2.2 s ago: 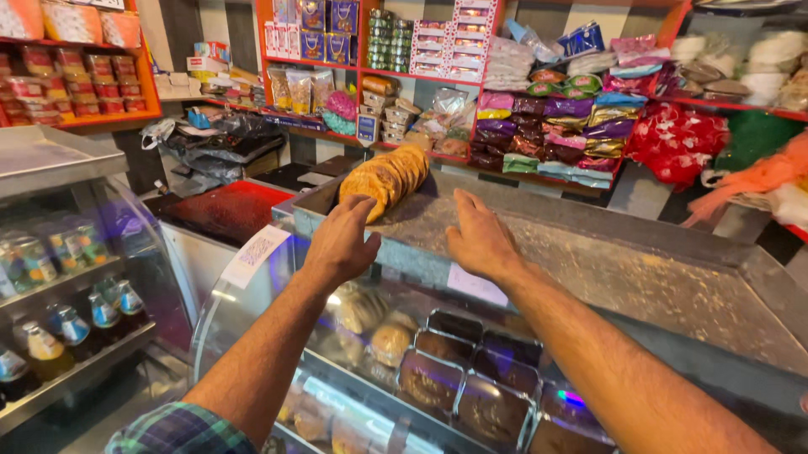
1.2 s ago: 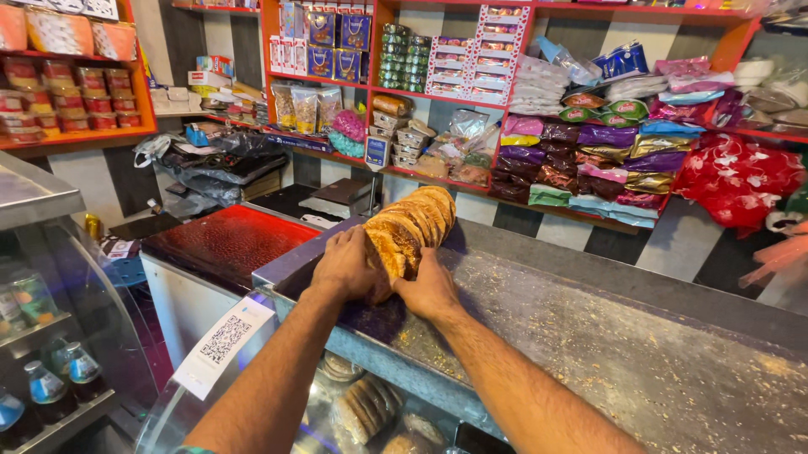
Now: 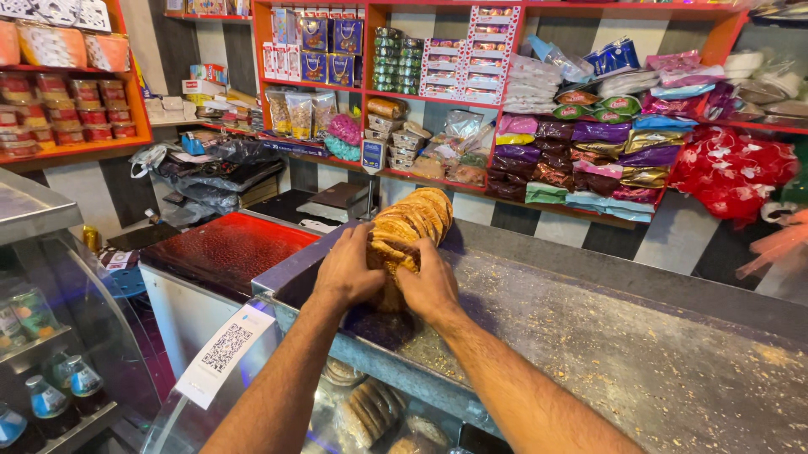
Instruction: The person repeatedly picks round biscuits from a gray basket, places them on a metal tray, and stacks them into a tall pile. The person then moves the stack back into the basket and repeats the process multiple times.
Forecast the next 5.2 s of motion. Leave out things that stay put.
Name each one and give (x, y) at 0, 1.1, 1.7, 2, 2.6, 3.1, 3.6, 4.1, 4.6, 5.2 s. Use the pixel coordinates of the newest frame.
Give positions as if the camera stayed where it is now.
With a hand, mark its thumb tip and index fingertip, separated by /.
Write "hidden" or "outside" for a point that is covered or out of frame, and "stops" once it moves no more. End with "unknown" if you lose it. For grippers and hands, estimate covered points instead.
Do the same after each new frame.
small stack of round sesame biscuits: (389, 265) (406, 262) (436, 311) (428, 416) outside outside outside outside outside outside
left hand: (376, 271)/(373, 226) (399, 259)/(384, 231) (433, 291)/(413, 273) (421, 413)/(395, 366) outside outside outside outside unknown
right hand: (395, 273)/(404, 250) (425, 273)/(434, 234) (456, 330)/(467, 269) (452, 446)/(469, 351) outside outside outside unknown

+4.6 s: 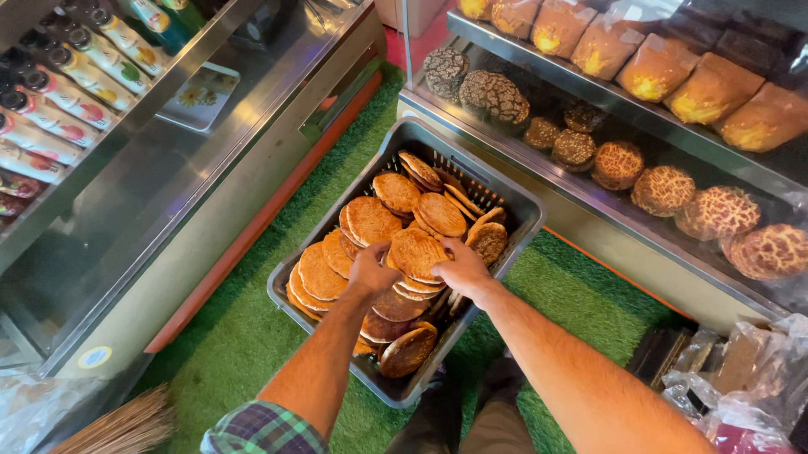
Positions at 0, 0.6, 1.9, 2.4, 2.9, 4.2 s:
small stack of round sesame biscuits: (417, 257) (427, 259) (437, 251) stops
left hand: (402, 276)/(393, 246) (407, 279)/(402, 253) (427, 188)/(430, 165) outside outside outside
right hand: (428, 272)/(438, 243) (414, 292)/(410, 248) (485, 196)/(478, 144) outside outside outside

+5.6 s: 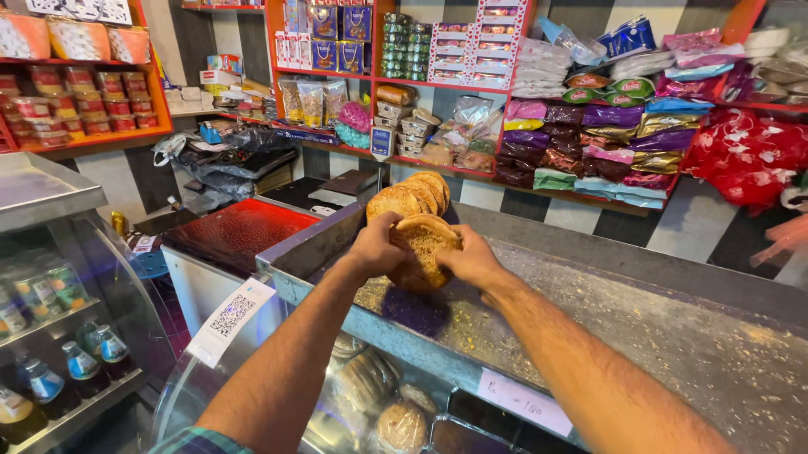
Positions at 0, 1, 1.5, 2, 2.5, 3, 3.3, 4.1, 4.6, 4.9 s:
small stack of round sesame biscuits: (422, 252) (381, 307) outside outside outside outside outside outside outside outside
left hand: (411, 252)/(406, 220) (378, 313)/(351, 261) outside outside outside outside outside outside outside outside
right hand: (431, 260)/(445, 233) (393, 328)/(408, 264) outside outside outside outside outside outside outside outside

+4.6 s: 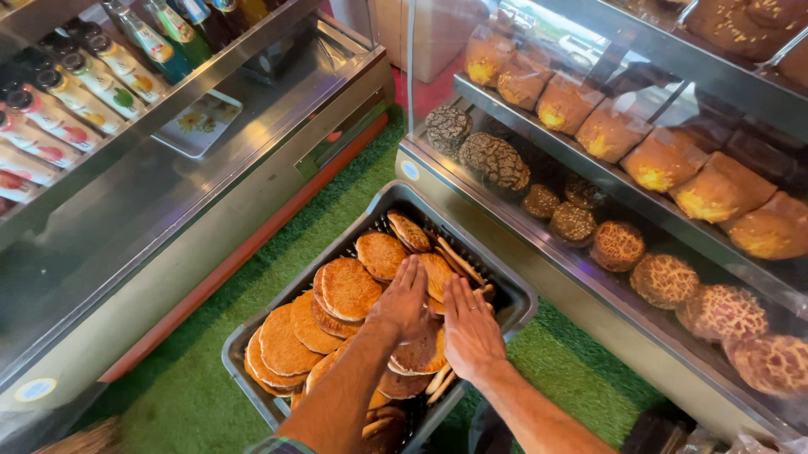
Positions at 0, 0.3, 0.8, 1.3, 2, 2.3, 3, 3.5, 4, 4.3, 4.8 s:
left hand: (437, 311)/(423, 262) (414, 320)/(404, 267) (422, 384)/(399, 292) (431, 340)/(410, 264) (610, 76)/outside outside outside outside outside outside outside
right hand: (455, 324)/(447, 284) (446, 326)/(419, 286) (412, 355)/(406, 292) (464, 315)/(440, 270) (676, 3)/outside outside outside outside outside outside outside

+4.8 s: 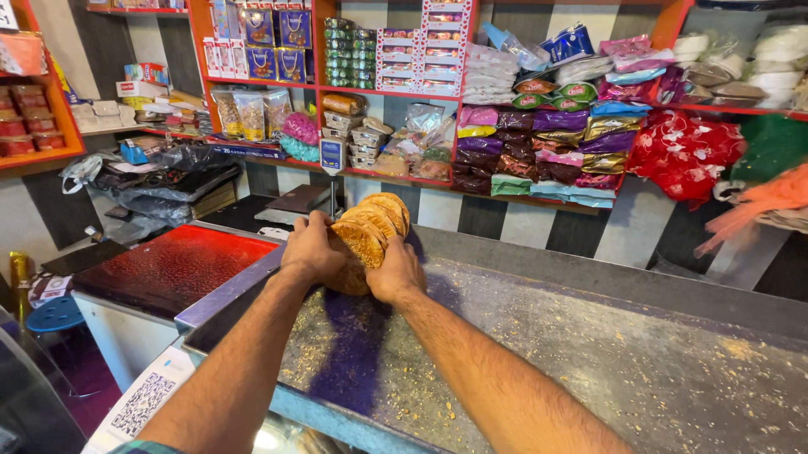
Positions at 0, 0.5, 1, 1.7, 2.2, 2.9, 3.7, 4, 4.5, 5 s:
small stack of round sesame biscuits: (353, 256) (368, 266) (378, 282) (422, 300) (388, 356) outside outside outside hidden hidden
left hand: (337, 248)/(328, 226) (348, 269)/(347, 236) (382, 282)/(360, 257) (430, 312)/(393, 279) (370, 367)/(333, 342) outside outside outside unknown
right hand: (368, 270)/(390, 245) (384, 282)/(399, 258) (394, 292)/(405, 268) (452, 299)/(459, 275) (419, 393)/(455, 300) outside unknown

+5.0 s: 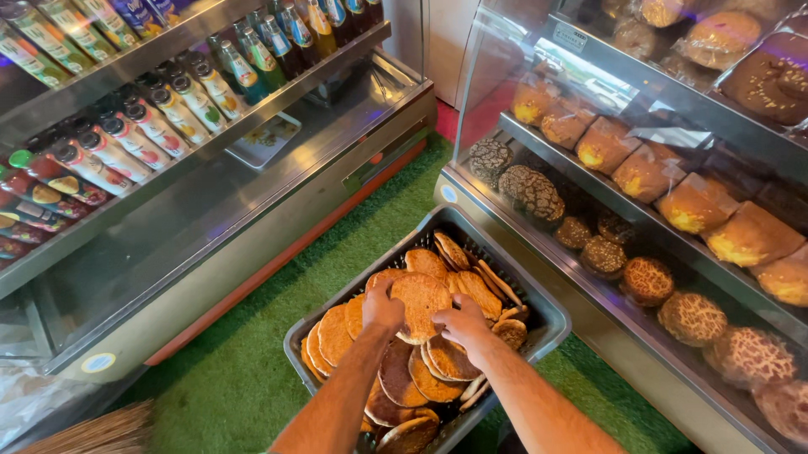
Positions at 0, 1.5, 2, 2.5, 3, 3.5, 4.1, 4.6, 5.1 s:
small stack of round sesame biscuits: (420, 306) (425, 289) (437, 298) (437, 298) hidden hidden hidden hidden hidden
left hand: (395, 307)/(400, 282) (413, 306)/(405, 273) (477, 245)/(470, 194) (557, 136)/(557, 72) outside outside outside outside outside
right hand: (430, 317)/(457, 297) (465, 315)/(467, 282) (527, 244)/(532, 196) (635, 131)/(640, 71) outside outside outside outside outside

